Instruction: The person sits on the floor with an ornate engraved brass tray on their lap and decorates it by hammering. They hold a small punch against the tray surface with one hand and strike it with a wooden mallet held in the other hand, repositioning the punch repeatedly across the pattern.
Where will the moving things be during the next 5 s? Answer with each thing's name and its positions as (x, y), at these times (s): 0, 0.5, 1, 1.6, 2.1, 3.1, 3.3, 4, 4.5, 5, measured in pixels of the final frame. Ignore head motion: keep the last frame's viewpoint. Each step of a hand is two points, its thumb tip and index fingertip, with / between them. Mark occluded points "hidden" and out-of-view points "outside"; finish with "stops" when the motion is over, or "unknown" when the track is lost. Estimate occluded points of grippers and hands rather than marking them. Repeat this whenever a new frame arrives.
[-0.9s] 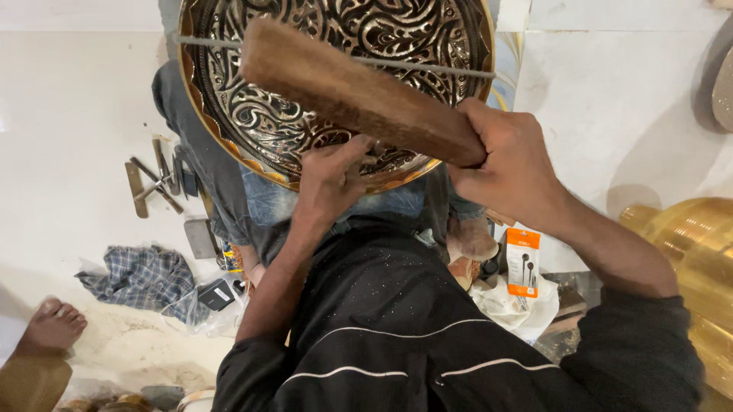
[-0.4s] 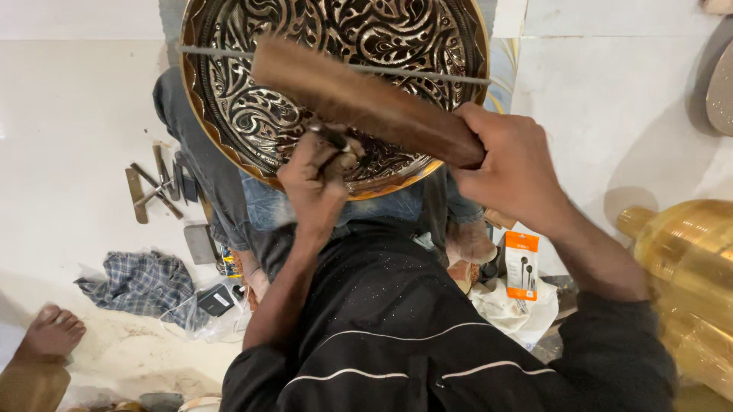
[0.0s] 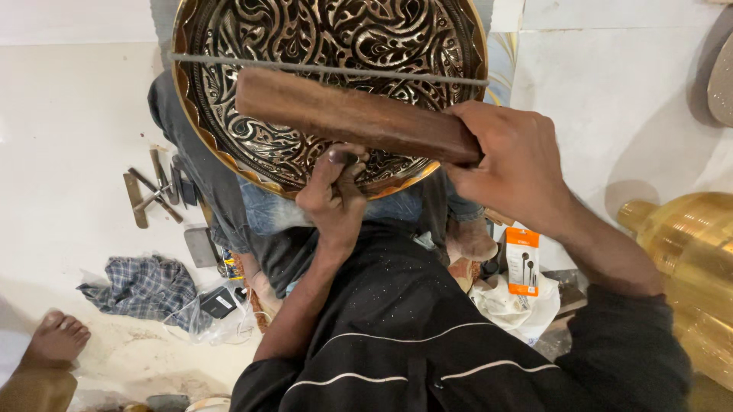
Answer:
wooden mallet: (364, 119) (419, 146) (422, 138) (411, 132) (371, 115) (352, 139) (374, 140) (343, 136) (351, 136) (373, 135)
small metal punch: (342, 158) (342, 186) (342, 179) (344, 174) (348, 157) (345, 173) (345, 178) (346, 177) (350, 175) (353, 171)
left hand: (346, 163)/(348, 145) (345, 174)/(349, 150) (341, 176)/(346, 160) (347, 163)/(350, 144) (345, 165)/(352, 149) (345, 167)/(351, 154) (347, 167)/(353, 152) (349, 165)/(354, 156) (353, 172)/(359, 159) (349, 171)/(356, 150)
right hand: (445, 163)/(448, 124) (514, 156)/(513, 131) (521, 155)/(516, 126) (518, 152)/(522, 128) (486, 153)/(491, 125) (445, 148)/(443, 120) (444, 153)/(450, 123) (441, 159)/(447, 127) (448, 156)/(448, 127) (459, 163)/(465, 136)

